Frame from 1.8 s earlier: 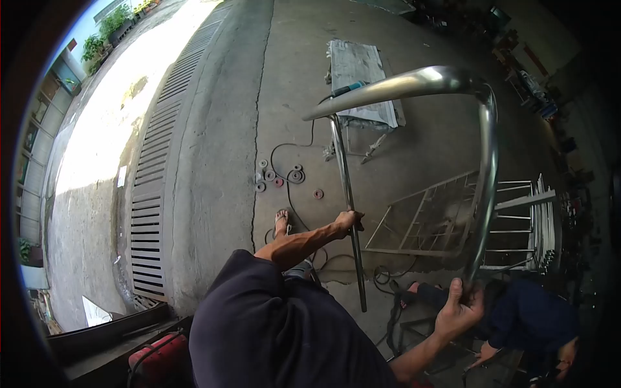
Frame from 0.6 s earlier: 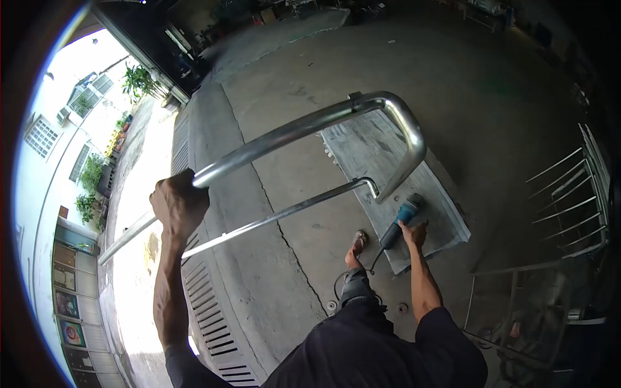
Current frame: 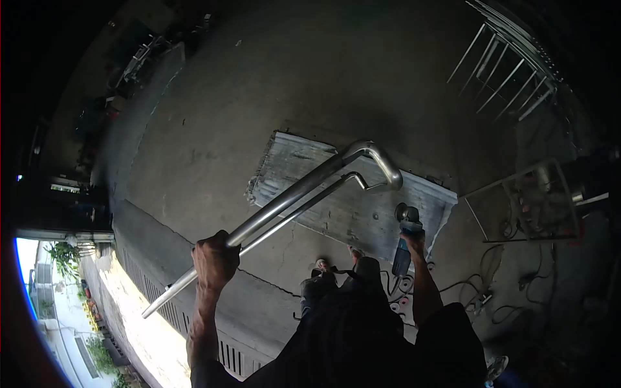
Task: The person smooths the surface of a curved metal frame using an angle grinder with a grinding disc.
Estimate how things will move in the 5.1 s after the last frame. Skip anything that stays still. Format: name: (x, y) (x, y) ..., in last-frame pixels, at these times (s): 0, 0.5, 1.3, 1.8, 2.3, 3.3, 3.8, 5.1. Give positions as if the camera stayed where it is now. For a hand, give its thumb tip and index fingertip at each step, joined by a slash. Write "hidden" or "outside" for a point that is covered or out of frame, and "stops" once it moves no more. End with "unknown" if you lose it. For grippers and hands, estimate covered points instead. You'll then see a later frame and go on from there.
curved steel tube frame: (306, 184) (353, 194) (355, 257) (347, 272) (342, 273) (339, 268) (336, 268) (333, 262)
teal angle grinder: (407, 238) (404, 332) (380, 360) (335, 326) (346, 327) (333, 320) (346, 315) (345, 309)
left hand: (234, 241)/(228, 245) (270, 184)/(273, 176) (309, 255)/(308, 243) (302, 276)/(294, 266) (301, 278)/(292, 268) (302, 276)/(294, 267) (302, 275)/(294, 266) (303, 271)/(297, 262)
right hand: (401, 235)/(412, 229) (422, 330)/(421, 324) (373, 365)/(393, 364) (323, 328)/(349, 343) (338, 331)/(358, 345) (327, 327)/(350, 338) (334, 318)/(360, 337) (334, 314)/(359, 327)

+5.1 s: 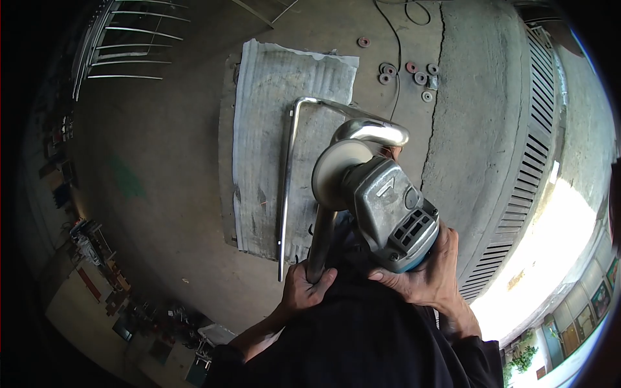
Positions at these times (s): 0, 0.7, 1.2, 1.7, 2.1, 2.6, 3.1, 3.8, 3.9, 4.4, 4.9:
curved steel tube frame: (323, 225) (315, 209) (308, 224) (312, 205) (314, 223) (326, 206) (324, 220) (319, 224) (319, 221) (316, 219) (312, 229)
teal angle grinder: (390, 211) (397, 204) (384, 216) (397, 207) (376, 209) (398, 202) (380, 207) (375, 213) (379, 207) (380, 210) (384, 223)
left hand: (335, 272)/(325, 277) (325, 270)/(316, 282) (323, 270)/(318, 280) (323, 270)/(314, 283) (325, 272)/(314, 280) (326, 271)/(314, 282) (327, 272)/(315, 279) (327, 274)/(316, 279) (326, 272)/(315, 280) (326, 271)/(313, 282) (326, 270)/(311, 284)
right hand: (368, 278)/(410, 210) (373, 265)/(414, 199) (370, 277)/(402, 212) (372, 270)/(410, 211) (354, 276)/(388, 215) (367, 269)/(417, 207) (356, 275)/(405, 205) (354, 277)/(401, 213) (356, 278)/(401, 213) (358, 279)/(402, 215) (367, 287)/(404, 225)

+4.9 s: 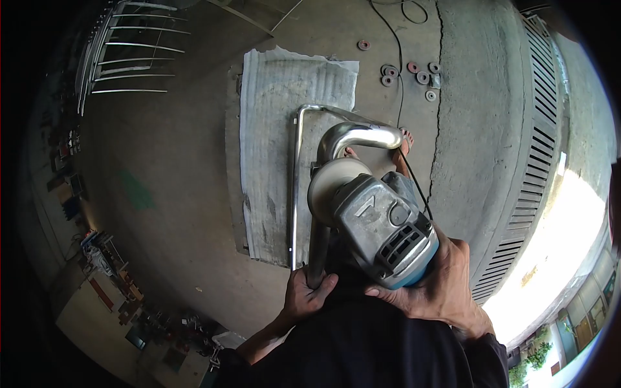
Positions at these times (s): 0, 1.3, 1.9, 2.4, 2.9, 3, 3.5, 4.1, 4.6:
curved steel tube frame: (319, 236) (318, 228) (235, 129) (238, 168) (241, 191) (237, 196) (286, 195) (359, 206) (359, 219)
teal angle grinder: (386, 229) (377, 216) (482, 148) (460, 106) (450, 92) (457, 96) (492, 137) (442, 215) (433, 209)
left hand: (334, 276)/(319, 290) (333, 274)/(320, 289) (234, 248)/(230, 256) unknown
right hand: (370, 292)/(407, 230) (363, 284)/(398, 216) (483, 164)/(482, 156) unknown

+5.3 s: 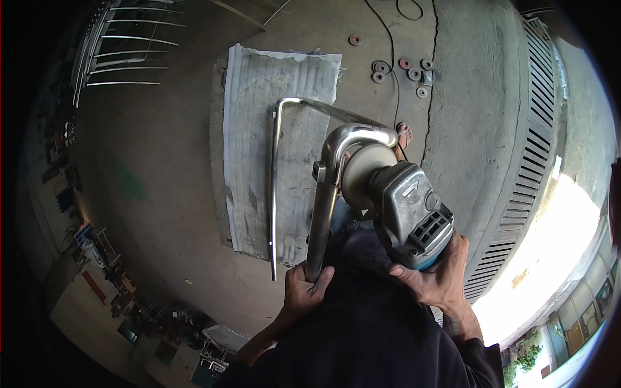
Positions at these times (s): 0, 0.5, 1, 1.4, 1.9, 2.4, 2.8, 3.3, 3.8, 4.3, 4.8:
curved steel tube frame: (323, 206) (316, 224) (309, 203) (307, 212) (303, 226) (297, 212) (291, 225) (291, 214) (295, 224) (305, 200) (305, 216)
teal angle grinder: (409, 211) (379, 211) (395, 212) (376, 199) (375, 213) (371, 200) (355, 210) (366, 203) (356, 208) (366, 191) (350, 206)
left hand: (330, 268)/(319, 281) (329, 268)/(319, 277) (322, 266)/(311, 280) (318, 266)/(311, 281) (319, 266)/(310, 280) (315, 266)/(303, 282) (311, 267)/(304, 281) (310, 266)/(298, 284) (310, 265)/(304, 279) (311, 265)/(302, 277) (310, 268)/(302, 271)
right hand: (385, 273)/(415, 218) (360, 274)/(389, 215) (372, 274)/(400, 218) (354, 262)/(389, 201) (360, 275)/(388, 216) (353, 261)/(388, 203) (348, 268)/(373, 207) (351, 263)/(385, 203) (341, 271)/(374, 212) (340, 261)/(383, 196) (330, 271)/(367, 209)

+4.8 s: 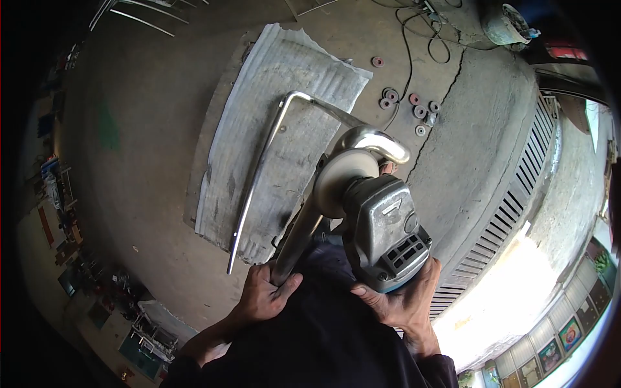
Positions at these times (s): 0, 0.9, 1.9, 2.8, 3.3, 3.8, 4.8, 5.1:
curved steel tube frame: (306, 223) (216, 154) (258, 180) (182, 161) (201, 137) (380, 172) hidden hidden
teal angle grinder: (384, 231) (419, 108) (309, 65) (299, 63) stops
left hand: (300, 277)/(289, 279) (185, 228)/(183, 229) (202, 230)/(198, 244) (182, 228)/(171, 220) (213, 220)/(196, 214) (438, 103)/(410, 86) unknown
right hand: (348, 290)/(396, 237) (420, 80)/(406, 98) (332, 86)/(329, 72) outside unknown

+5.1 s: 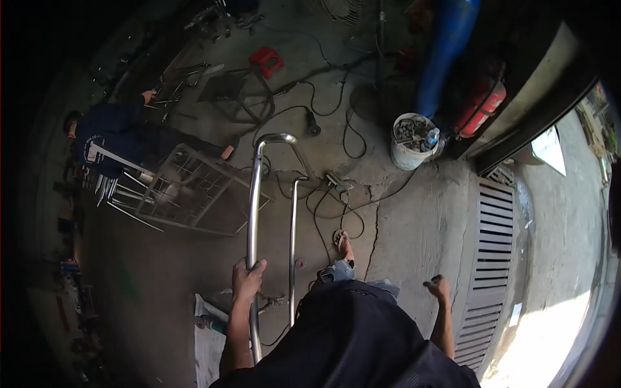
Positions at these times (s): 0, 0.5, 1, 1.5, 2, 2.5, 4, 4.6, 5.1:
curved steel tube frame: (254, 199) (234, 89) (220, 58) (202, 58) (197, 62) (198, 68) stops
left hand: (265, 258)/(261, 265) (240, 142)/(237, 151) (235, 71)/(233, 77) (216, 63)/(212, 67) (209, 67)/(205, 70) (212, 72)/(208, 75) stops
right hand: (425, 284)/(433, 280) (406, 228)/(402, 230) (324, 68)/(326, 72) (303, 62)/(307, 66) (285, 61)/(288, 65) (266, 64)/(271, 66) (264, 68)/(272, 68) (270, 72)/(277, 72) (265, 68)/(272, 69)

